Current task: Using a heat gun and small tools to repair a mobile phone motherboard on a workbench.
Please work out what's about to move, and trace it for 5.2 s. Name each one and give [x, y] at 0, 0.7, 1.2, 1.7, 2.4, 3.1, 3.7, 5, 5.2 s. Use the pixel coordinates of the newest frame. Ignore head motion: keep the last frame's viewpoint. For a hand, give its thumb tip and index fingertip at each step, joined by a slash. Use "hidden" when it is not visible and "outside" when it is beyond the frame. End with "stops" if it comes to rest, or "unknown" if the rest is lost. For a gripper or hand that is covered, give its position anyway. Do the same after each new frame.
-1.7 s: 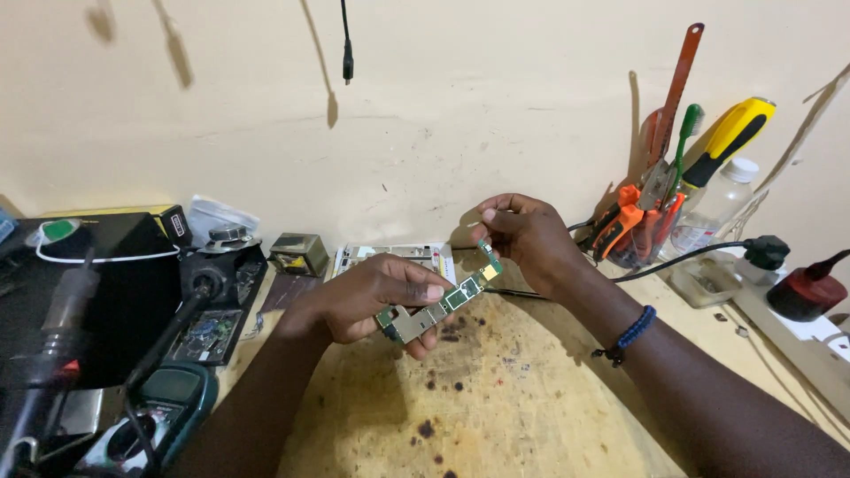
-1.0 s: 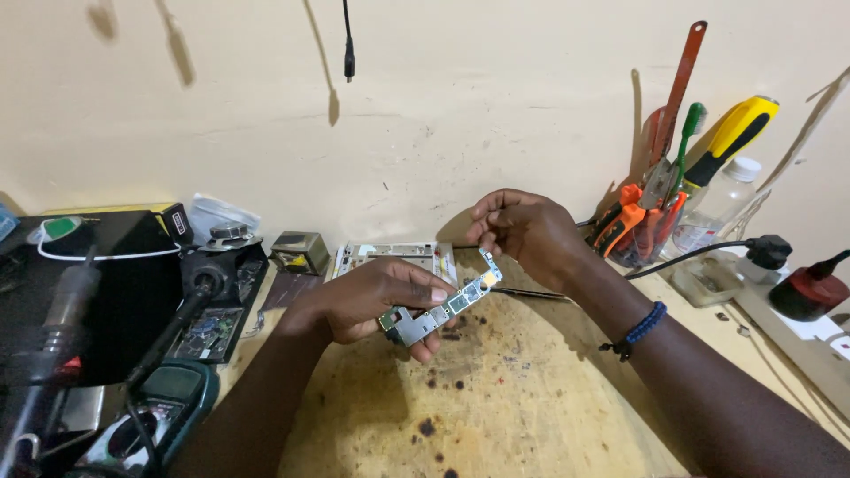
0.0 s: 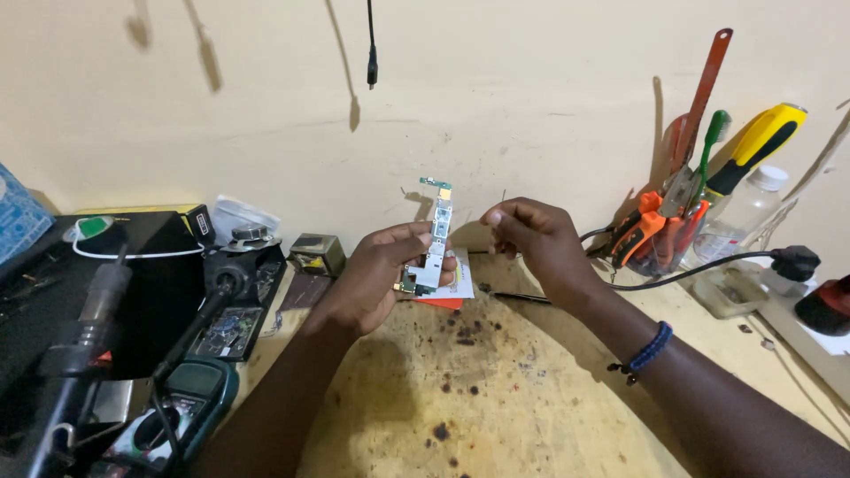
green phone motherboard: [437, 239] [412, 218] [405, 206] [413, 209] [413, 211] stops
thin metal needle: [502, 199] [478, 227] [469, 237] [459, 247] [457, 247] [457, 253] [458, 249] hidden hidden
small metal shield cover: [432, 268] [417, 243] [411, 230] [425, 235] stops
left hand: [428, 239]/[444, 232] [410, 221]/[423, 209] [414, 257]/[414, 197] [426, 250]/[422, 202] [427, 256]/[428, 202] [429, 272]/[430, 212] stops
right hand: [494, 216]/[484, 223] [478, 237]/[485, 228] [469, 260]/[475, 247] [473, 246]/[459, 243] [474, 247]/[457, 244] [467, 260]/[454, 253] [474, 252]/[458, 254] [470, 260]/[455, 251] [469, 260]/[453, 253]

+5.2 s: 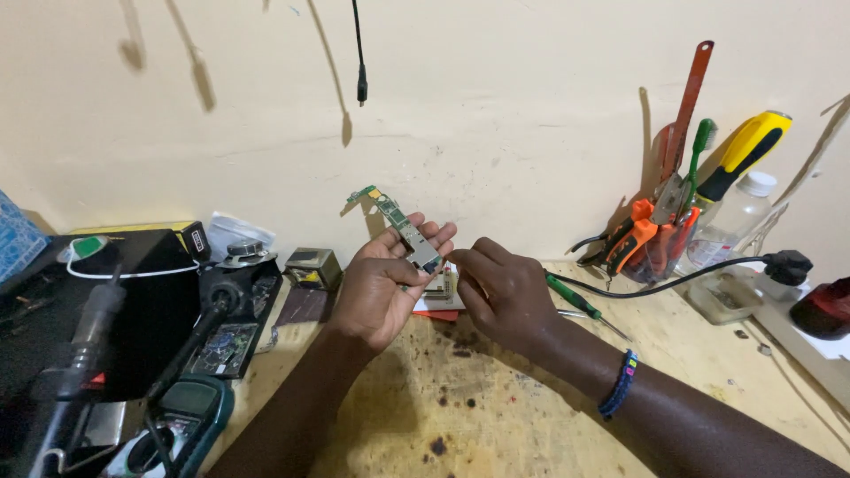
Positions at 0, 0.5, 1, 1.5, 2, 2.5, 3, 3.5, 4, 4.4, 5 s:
green phone motherboard: [404, 227] [405, 233] [405, 232] [401, 231] [403, 235] [404, 227] [404, 224] [408, 231] [420, 232] [421, 233] [429, 231]
small metal shield cover: [420, 247] [422, 250] [423, 249] [422, 248] [424, 250] [422, 247] [420, 242] [422, 251] [428, 255] [428, 255] [435, 261]
left hand: [422, 284]/[424, 218] [427, 285]/[427, 224] [429, 286]/[430, 223] [430, 281]/[434, 225] [432, 275]/[436, 226] [428, 277]/[431, 219] [423, 274]/[432, 223] [446, 275]/[438, 236] [448, 280]/[449, 237] [448, 283]/[450, 238] [451, 294]/[457, 245]

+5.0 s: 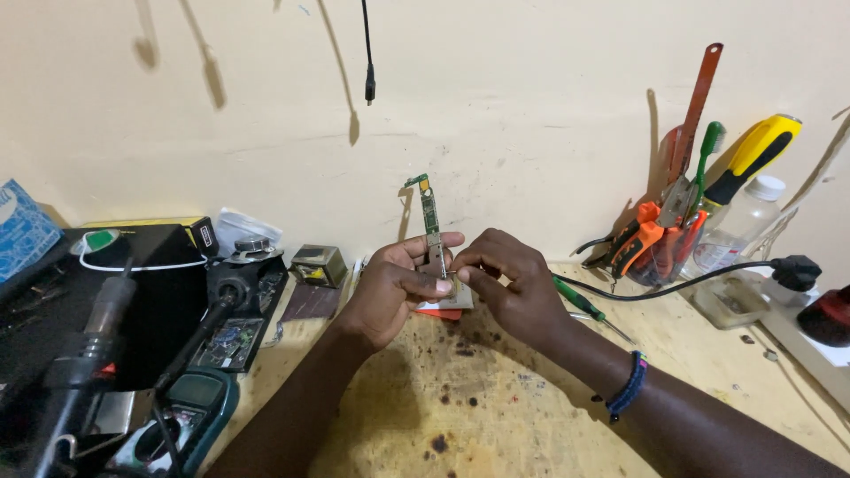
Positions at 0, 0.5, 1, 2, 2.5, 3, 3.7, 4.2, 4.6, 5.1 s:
green phone motherboard: [433, 228] [438, 233] [435, 230] [448, 236] [439, 230] [445, 234] [447, 236] [415, 227] [408, 219] [426, 221]
small metal shield cover: [438, 259] [444, 262] [442, 259] [452, 266] [445, 262] [450, 266] [453, 267] [445, 251] [440, 236] [460, 226]
left hand: [454, 291]/[461, 243] [458, 295]/[467, 245] [460, 291]/[464, 241] [465, 298]/[471, 258] [462, 292]/[466, 243] [461, 295]/[467, 246] [467, 296]/[473, 252] [435, 242]/[447, 230] [420, 222]/[436, 209] [439, 244]/[437, 233]
right hand: [459, 264]/[449, 265] [458, 271]/[450, 276] [470, 252]/[462, 251] [466, 254]/[451, 253] [468, 257]/[454, 255] [464, 266]/[453, 264] [462, 273]/[455, 271] [486, 245]/[469, 233] [462, 259]/[454, 251] [484, 247]/[478, 231]

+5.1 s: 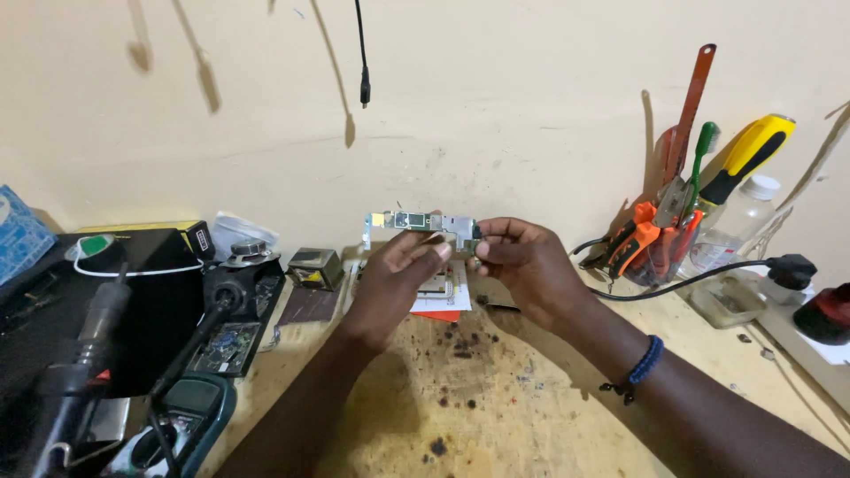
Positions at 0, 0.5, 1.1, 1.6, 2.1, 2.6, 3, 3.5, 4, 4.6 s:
green phone motherboard: [422, 223] [445, 266] [428, 293] [432, 292] [436, 291] [436, 291] [436, 291] [438, 293] [436, 293] [440, 299]
thin metal needle: hidden hidden [481, 221] [464, 237] [461, 246] [459, 249] [458, 247] [460, 247] [460, 243] [468, 242]
small metal shield cover: [457, 227] [472, 245] [433, 256] [430, 254] [432, 251] [432, 250] [431, 251] [433, 251] [433, 252] [436, 270]
left hand: [435, 245]/[434, 235] [408, 235]/[427, 243] [454, 270]/[456, 256] [445, 264]/[453, 255] [444, 259]/[451, 255] [442, 259]/[452, 258] [443, 259]/[452, 261] [444, 259]/[453, 259] [448, 262]/[456, 258] [423, 234]/[456, 259]
right hand: [481, 248]/[475, 232] [497, 248]/[483, 232] [493, 238]/[481, 213] [482, 235]/[477, 227] [475, 234]/[475, 230] [472, 240]/[468, 234] [476, 238]/[474, 235] [474, 237]/[474, 231] [476, 235]/[473, 233] [485, 232]/[470, 239]

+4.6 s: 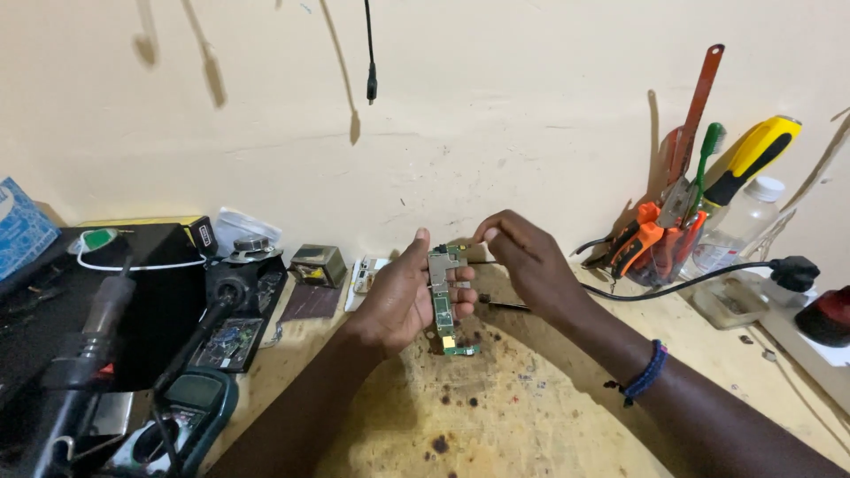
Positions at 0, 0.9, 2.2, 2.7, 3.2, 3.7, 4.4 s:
thin metal needle: [471, 242] hidden [555, 214] [570, 255] hidden hidden hidden
small metal shield cover: [438, 270] [448, 277] hidden hidden hidden hidden [599, 277]
left hand: [426, 234]/[459, 259] [434, 230]/[465, 262] [433, 249]/[453, 262] [415, 236]/[446, 259] [404, 225]/[456, 252] [409, 220]/[467, 256] [415, 220]/[472, 264]
right hand: [489, 232]/[473, 239] [463, 275]/[464, 272] [555, 234]/[564, 231] [580, 269]/[587, 262] [591, 271]/[593, 282] [535, 277]/[523, 275] [516, 323]/[505, 324]

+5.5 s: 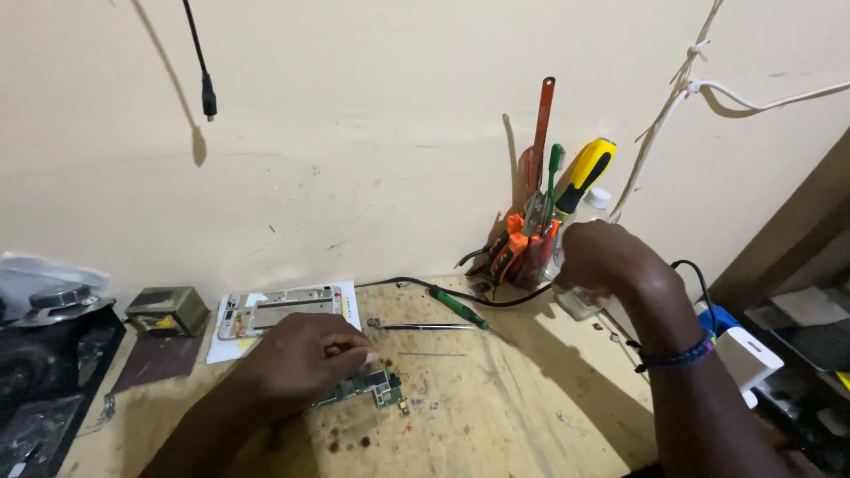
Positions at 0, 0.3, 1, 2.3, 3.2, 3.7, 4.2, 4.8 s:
small clear plastic container: [579, 301] [579, 305] [468, 280] [322, 302] [295, 295] [297, 298] [308, 307] [308, 311]
metal tweezers: [428, 327] [428, 327] [428, 327] [415, 318] [379, 257] [382, 270] [364, 283] [354, 287]
left hand: [373, 351]/[375, 357] [370, 345]/[374, 353] [352, 317]/[363, 303] [337, 327]/[334, 271] [320, 319]/[311, 260] [321, 325]/[314, 266] [319, 328]/[331, 268] [316, 331]/[332, 272]
right hand: [560, 288]/[578, 290] [586, 299]/[588, 290] [486, 292]/[485, 264] [424, 316]/[423, 316] [402, 260]/[382, 250] [391, 275]/[373, 260] [384, 289]/[363, 287] [368, 301]/[361, 299]

